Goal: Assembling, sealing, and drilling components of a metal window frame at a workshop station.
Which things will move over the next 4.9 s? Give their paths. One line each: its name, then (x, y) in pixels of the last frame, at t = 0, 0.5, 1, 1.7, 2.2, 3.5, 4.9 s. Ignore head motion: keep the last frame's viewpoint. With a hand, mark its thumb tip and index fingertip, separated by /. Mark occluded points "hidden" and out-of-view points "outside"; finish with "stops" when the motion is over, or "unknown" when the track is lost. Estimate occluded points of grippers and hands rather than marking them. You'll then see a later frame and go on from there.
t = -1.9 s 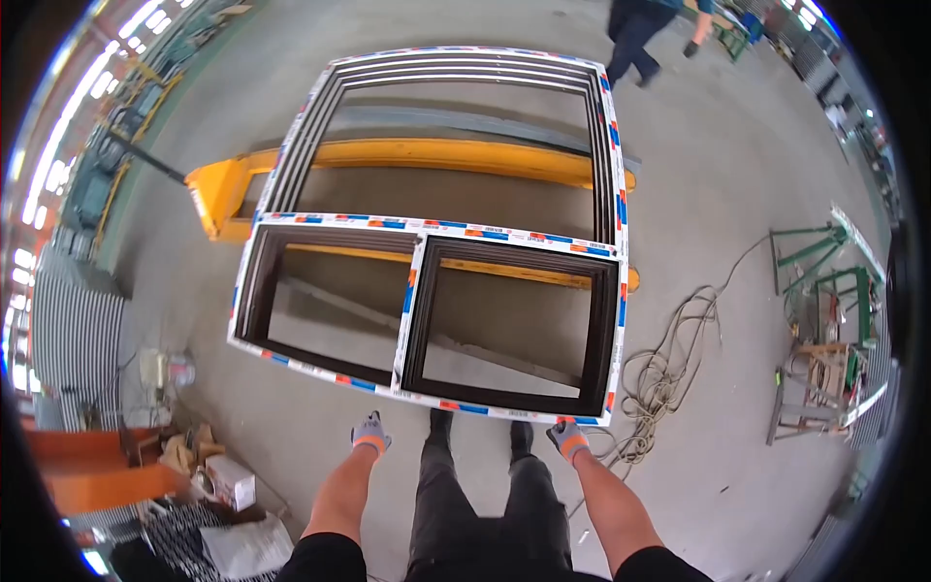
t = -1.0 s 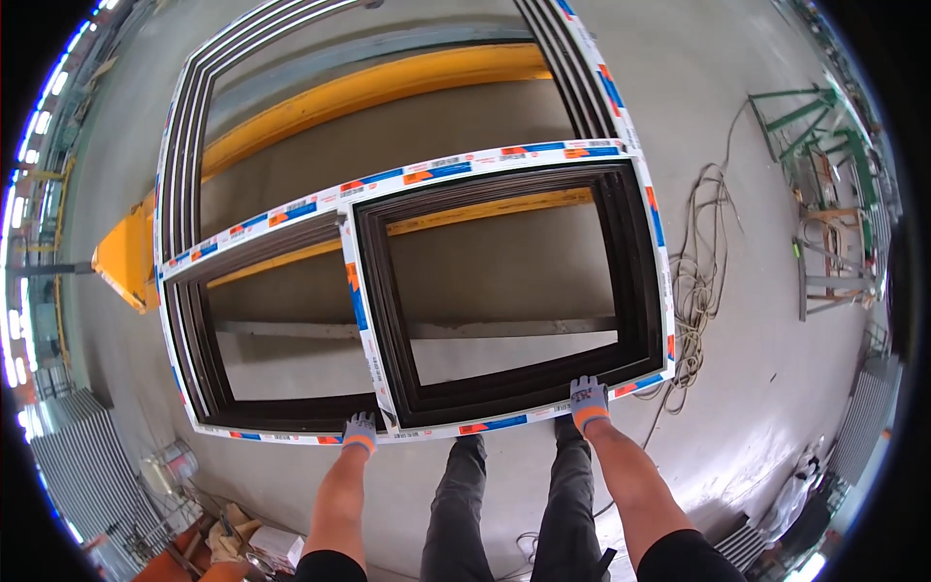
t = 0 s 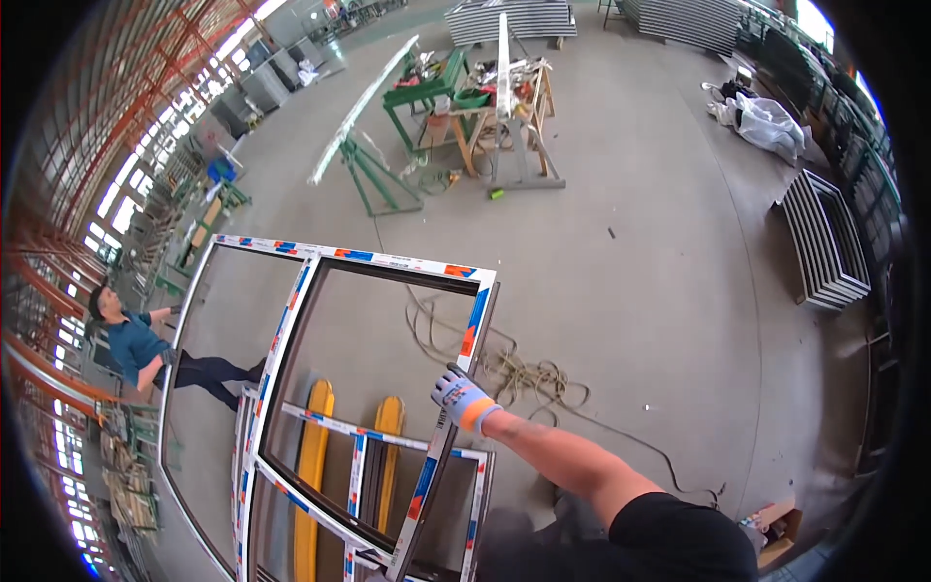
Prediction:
large window frame with white printed tape: (271, 393) (313, 214) (385, 92) (434, 26) (462, 8) (511, 16) hidden
left hand: outside/(394, 576) (425, 365)/(413, 363) (487, 155)/(470, 162) (503, 50)/(497, 56) (523, 30)/(516, 34) (536, 26)/(532, 28) (753, 90)/(752, 91)
right hand: (447, 404)/(443, 402) (483, 164)/(480, 165) (506, 55)/(504, 55) (516, 18)/(514, 18) (531, 5)/(531, 2) (628, 52)/(629, 56) (783, 132)/(782, 134)

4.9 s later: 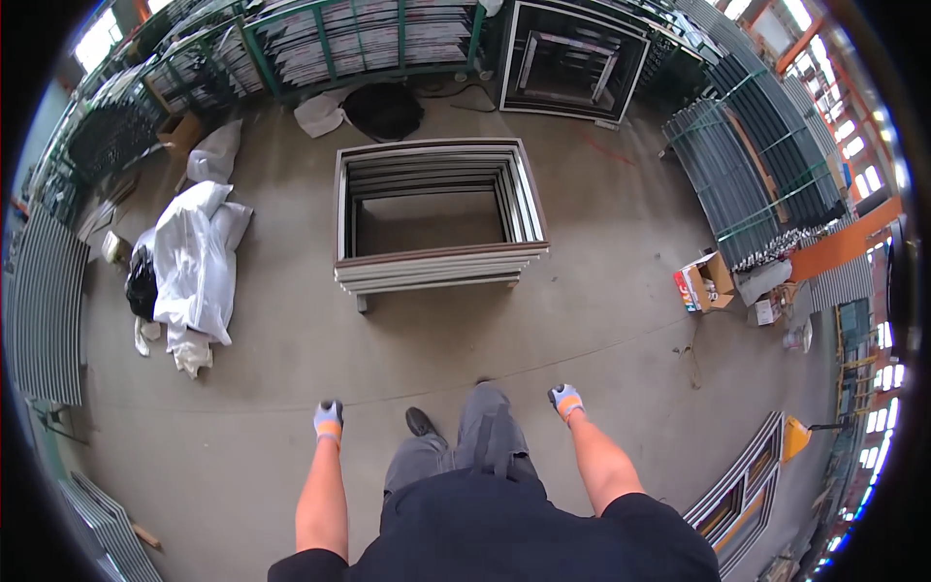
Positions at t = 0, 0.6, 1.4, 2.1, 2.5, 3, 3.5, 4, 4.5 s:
brown window sash frame: (436, 196) (431, 201) (423, 231) (352, 560) outside outside outside outside outside
left hand: (335, 401)/(340, 405) (403, 219)/(403, 229) (385, 284)/(383, 307) outside outside outside outside outside unknown
right hand: (552, 390)/(554, 395) (528, 185)/(541, 184) (544, 202)/(541, 202) (414, 517)/(403, 511) outside outside outside outside outside

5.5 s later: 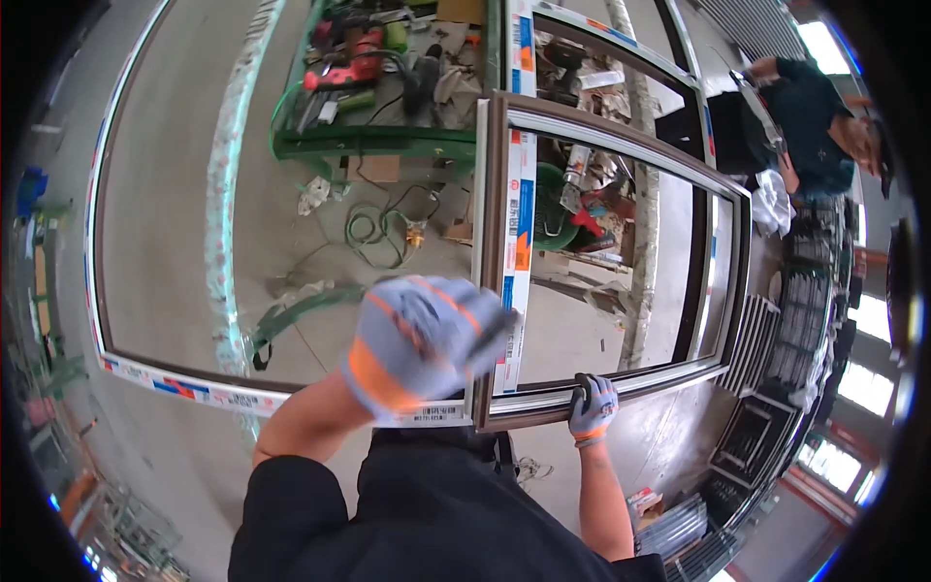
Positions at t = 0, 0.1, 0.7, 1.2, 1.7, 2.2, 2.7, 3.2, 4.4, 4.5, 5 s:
brown window sash frame: (618, 255) (609, 267) (585, 252) stops
red-handled caulking gun with white cartridge: (576, 172) (576, 172) (576, 172) (562, 174) (618, 231) (663, 462) (666, 499) (691, 466) (722, 421) (726, 419) (728, 416)
left hand: (482, 350)/(474, 322) (457, 274)/(442, 258) (438, 342)/(432, 324) (429, 441)/(429, 439) (508, 481)/(508, 476) (686, 476)/(688, 460) (697, 505)/(699, 493) (725, 460)/(722, 448) (740, 397)/(740, 394) (742, 401)/(747, 392) (747, 387)/(743, 387)
right hand: (577, 389)/(580, 376) (579, 382)/(583, 368) (590, 253)/(607, 238) (589, 216)/(599, 192) (665, 301)/(662, 289) (682, 554)/(685, 519) (663, 551)/(660, 538) (700, 518)/(697, 501) (746, 455)/(736, 449) (747, 455)/(737, 449) (753, 449)/(742, 446)

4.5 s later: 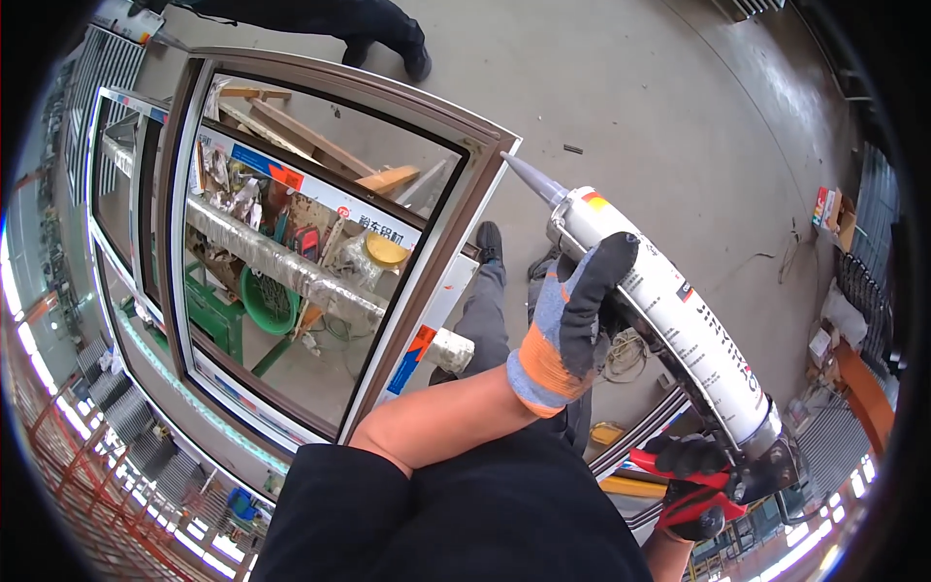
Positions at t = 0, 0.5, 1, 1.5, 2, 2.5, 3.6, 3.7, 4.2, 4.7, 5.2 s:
red-handled caulking gun with white cartridge: (678, 317) (658, 305) (649, 298) (656, 301) (645, 286) (626, 283) (632, 282) (636, 285) (635, 283) (595, 291) (593, 290)
left hand: (621, 308)/(628, 241) (588, 238)/(612, 214) (566, 217)/(607, 211) (557, 209)/(603, 211) (552, 203)/(594, 197) (533, 200)/(574, 191) (536, 198)/(578, 191) (534, 197)/(576, 190) (543, 196)/(574, 189) (541, 230)/(564, 195) (540, 265)/(542, 200)
right hand: (713, 523)/(704, 467) (706, 534)/(703, 479) (710, 552)/(703, 494) (732, 555)/(729, 504) (700, 561)/(701, 501) (692, 564)/(694, 495) (696, 563)/(693, 508) (698, 558)/(694, 509) (714, 545)/(693, 511) (703, 520)/(693, 495) (694, 540)/(692, 501)

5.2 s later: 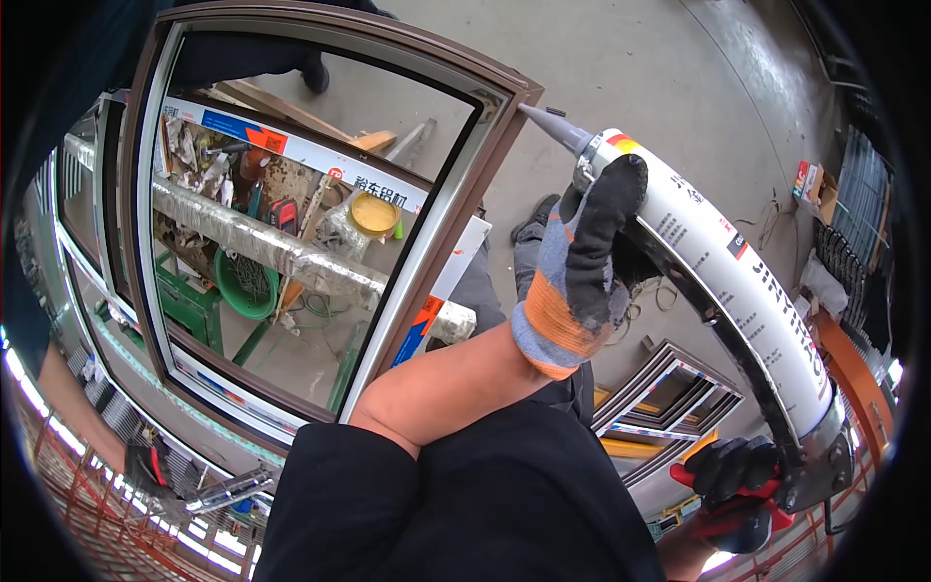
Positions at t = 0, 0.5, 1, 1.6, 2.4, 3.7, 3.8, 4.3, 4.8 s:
red-handled caulking gun with white cartridge: (736, 274) (731, 285) (706, 321) (690, 343) (654, 380) (627, 401) (617, 407) (570, 446) (567, 448)
left hand: (628, 237)/(630, 164) (611, 199)/(625, 171) (588, 220)/(604, 192) (573, 238)/(588, 222) (555, 268)/(572, 251) (513, 311)/(545, 283) (504, 319)/(541, 292) (475, 364)/(503, 334) (472, 370)/(497, 337)

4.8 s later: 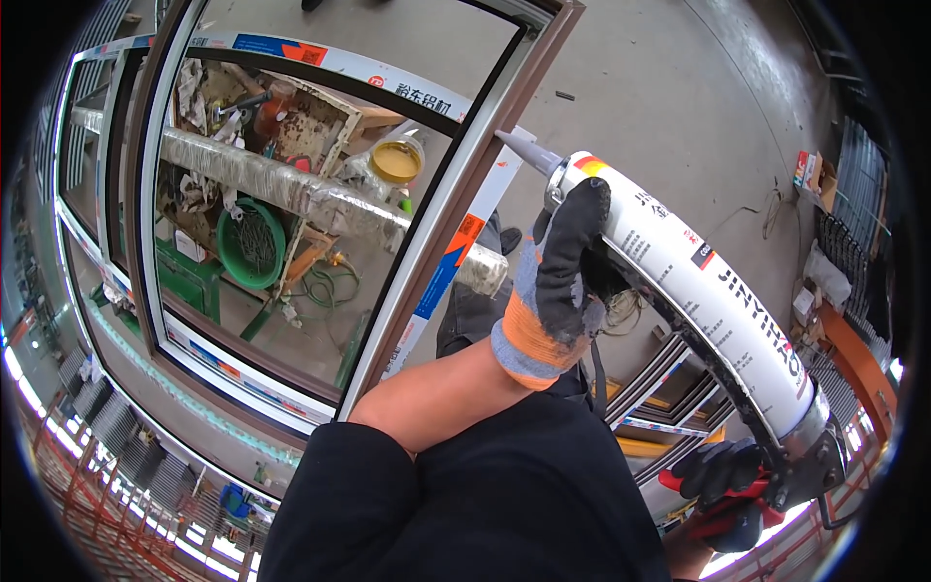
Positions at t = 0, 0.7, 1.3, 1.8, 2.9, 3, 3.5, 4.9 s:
red-handled caulking gun with white cartridge: (704, 288) (668, 332) (640, 366) (611, 398) (565, 439) (556, 448) (532, 465) (483, 490)
left hand: (578, 195)/(595, 170) (554, 237)/(577, 213) (532, 275)/(553, 245) (502, 314)/(528, 286) (468, 375)/(491, 340) (466, 396)/(481, 353) (445, 397)/(470, 370) (429, 451)/(424, 422)
right hand: (753, 512)/(740, 483) (706, 533)/(702, 499) (670, 556)/(675, 521) (661, 564)/(654, 534) (640, 566)/(613, 550) outside/(606, 557) outside/(590, 558) outside

